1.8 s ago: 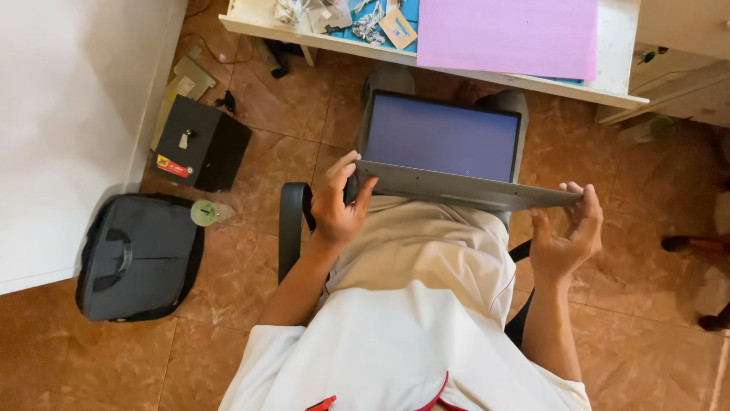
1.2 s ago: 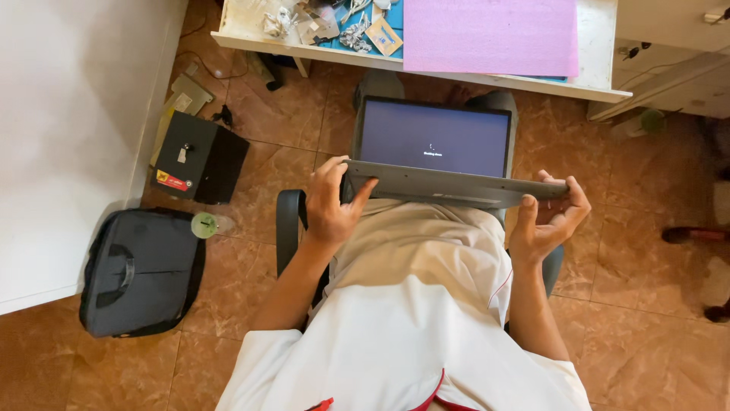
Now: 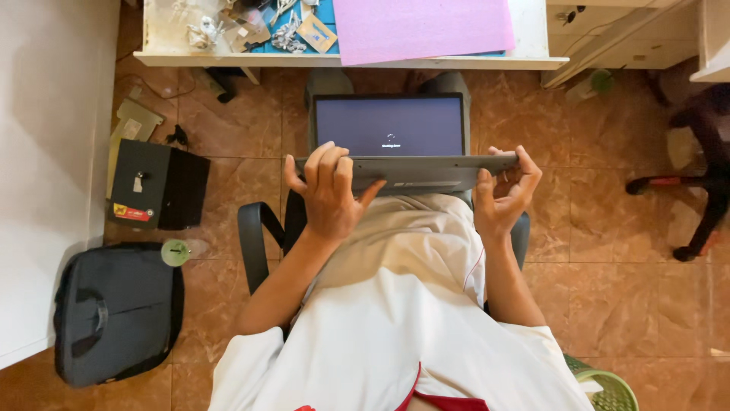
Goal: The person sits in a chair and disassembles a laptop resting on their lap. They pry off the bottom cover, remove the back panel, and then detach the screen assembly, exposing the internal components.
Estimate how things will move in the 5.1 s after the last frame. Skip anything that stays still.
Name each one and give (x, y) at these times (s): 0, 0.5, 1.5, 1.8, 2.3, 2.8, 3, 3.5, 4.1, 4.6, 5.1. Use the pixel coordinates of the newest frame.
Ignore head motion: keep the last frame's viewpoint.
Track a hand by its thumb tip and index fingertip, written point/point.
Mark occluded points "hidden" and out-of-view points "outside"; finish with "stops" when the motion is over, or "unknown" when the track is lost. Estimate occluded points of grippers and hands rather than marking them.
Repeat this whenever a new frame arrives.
gray laptop: (397, 154) (398, 151) (396, 149) (395, 149) (397, 149) (398, 149) (400, 149) (408, 147) (409, 146) (412, 144) (405, 144)
left hand: (387, 181)/(349, 162) (379, 175)/(346, 158) (360, 176)/(352, 168) (371, 178)/(365, 166) (383, 173)/(366, 169) (381, 178)/(364, 170) (383, 177)/(365, 170) (384, 177)/(366, 169) (430, 183)/(419, 156) (440, 171)/(418, 157) (443, 170)/(417, 159)
right hand: (484, 171)/(521, 150) (433, 181)/(444, 167) (363, 171)/(383, 164) (377, 175)/(398, 165) (387, 178)/(406, 168) (417, 177)/(453, 163) (441, 174)/(488, 163) (468, 169)/(508, 160) (485, 165)/(510, 157) (489, 159)/(515, 155) (490, 162)/(509, 162)

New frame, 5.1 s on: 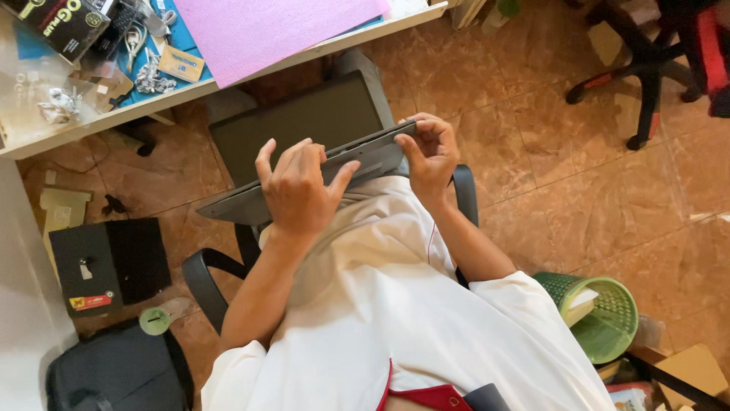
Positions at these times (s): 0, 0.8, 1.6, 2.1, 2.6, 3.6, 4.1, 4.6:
left hand: (353, 161)/(322, 161) (347, 154)/(325, 173) (345, 148)/(324, 170) stops
right hand: (401, 135)/(420, 129) (400, 149)/(414, 145) (389, 174)/(407, 158) (389, 167)/(408, 156) (401, 168)/(410, 159) (409, 155)/(406, 153) (411, 154)/(404, 155) (405, 161)/(405, 156)

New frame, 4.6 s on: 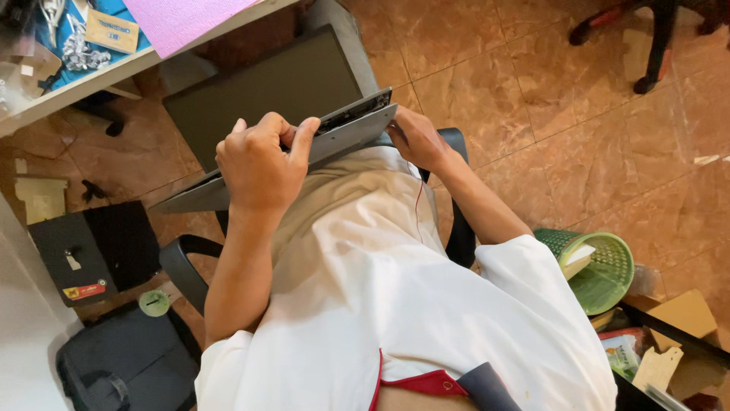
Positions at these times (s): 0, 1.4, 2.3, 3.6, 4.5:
gray laptop: (274, 121) (277, 123) (252, 148) (235, 151) (233, 153)
left hand: (312, 121)/(289, 152) (310, 121)/(288, 153) (294, 135)/(275, 151) (134, 212)/(140, 208) (142, 222)/(151, 214)
right hand: (386, 127)/(386, 121) (383, 135)/(388, 129) (320, 150)/(316, 132) (269, 167)/(268, 154) (267, 171)/(266, 165)

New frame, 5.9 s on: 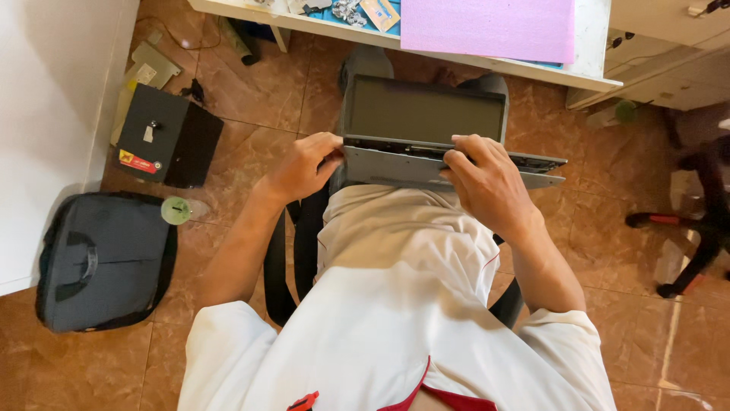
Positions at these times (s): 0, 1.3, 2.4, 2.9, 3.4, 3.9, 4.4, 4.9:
left hand: (341, 156)/(349, 147) (345, 174)/(344, 165) (339, 168)/(344, 141) (354, 172)/(346, 173) (357, 179)/(345, 180) (350, 178)/(344, 185) (349, 185)/(342, 182) (350, 193)/(343, 183)
right hand: (445, 166)/(449, 161) (444, 164)/(450, 159) (443, 165)/(454, 156) (447, 155)/(453, 150) (445, 151)/(452, 145) (444, 155)/(454, 146) stops

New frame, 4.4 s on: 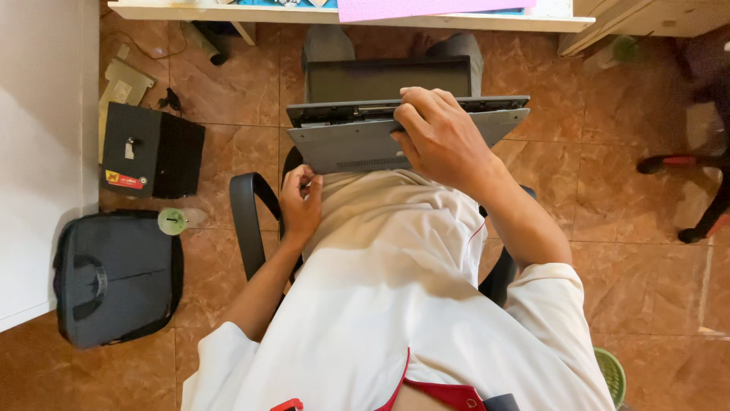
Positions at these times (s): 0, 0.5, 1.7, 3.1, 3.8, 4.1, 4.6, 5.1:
gray laptop: (395, 116) (394, 117) (396, 121) (401, 112) (399, 114) (398, 112) (398, 114) (409, 125)
left hand: (317, 175)/(311, 173) (321, 184)/(312, 174) (304, 170)/(297, 163) (453, 127)/(452, 108) (457, 121)/(447, 113) (457, 113)/(446, 110) (451, 124)/(436, 113) (450, 161)/(436, 149)
right hand: (396, 131)/(402, 119) (398, 127)/(404, 115) (397, 137)/(405, 127) (473, 167)/(479, 154) (455, 169)/(475, 159) (466, 173)/(477, 157) (479, 150)/(470, 146) (472, 162)/(465, 160)

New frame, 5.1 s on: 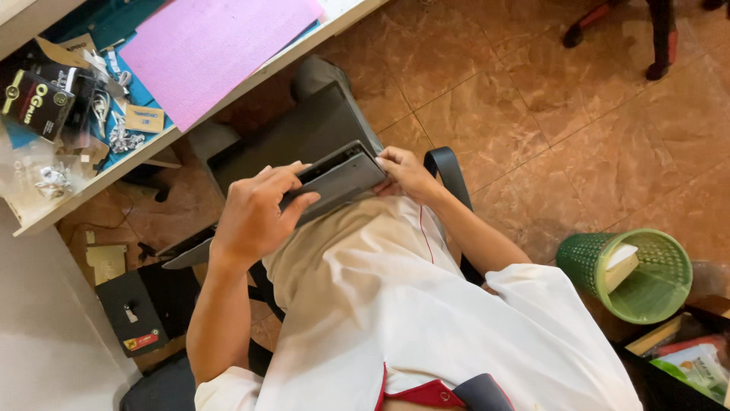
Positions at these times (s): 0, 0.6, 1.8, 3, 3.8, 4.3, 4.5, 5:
gray laptop: (287, 177) (321, 162) (239, 169) (247, 164) (244, 167) (245, 166) (249, 164) (248, 170)
left hand: (317, 195)/(297, 195) (261, 234)/(240, 241) (245, 236)/(209, 206) (291, 178)/(268, 174) (293, 180)/(273, 177) (298, 183)/(273, 170) (302, 175)/(279, 165) (303, 173)/(288, 179)
right hand: (378, 162)/(373, 162) (407, 138)/(407, 135) (275, 109)/(285, 99) (290, 115)/(281, 114) (317, 166)/(305, 158) (305, 163)/(303, 154) (301, 157)/(304, 152) (334, 168)/(332, 176)

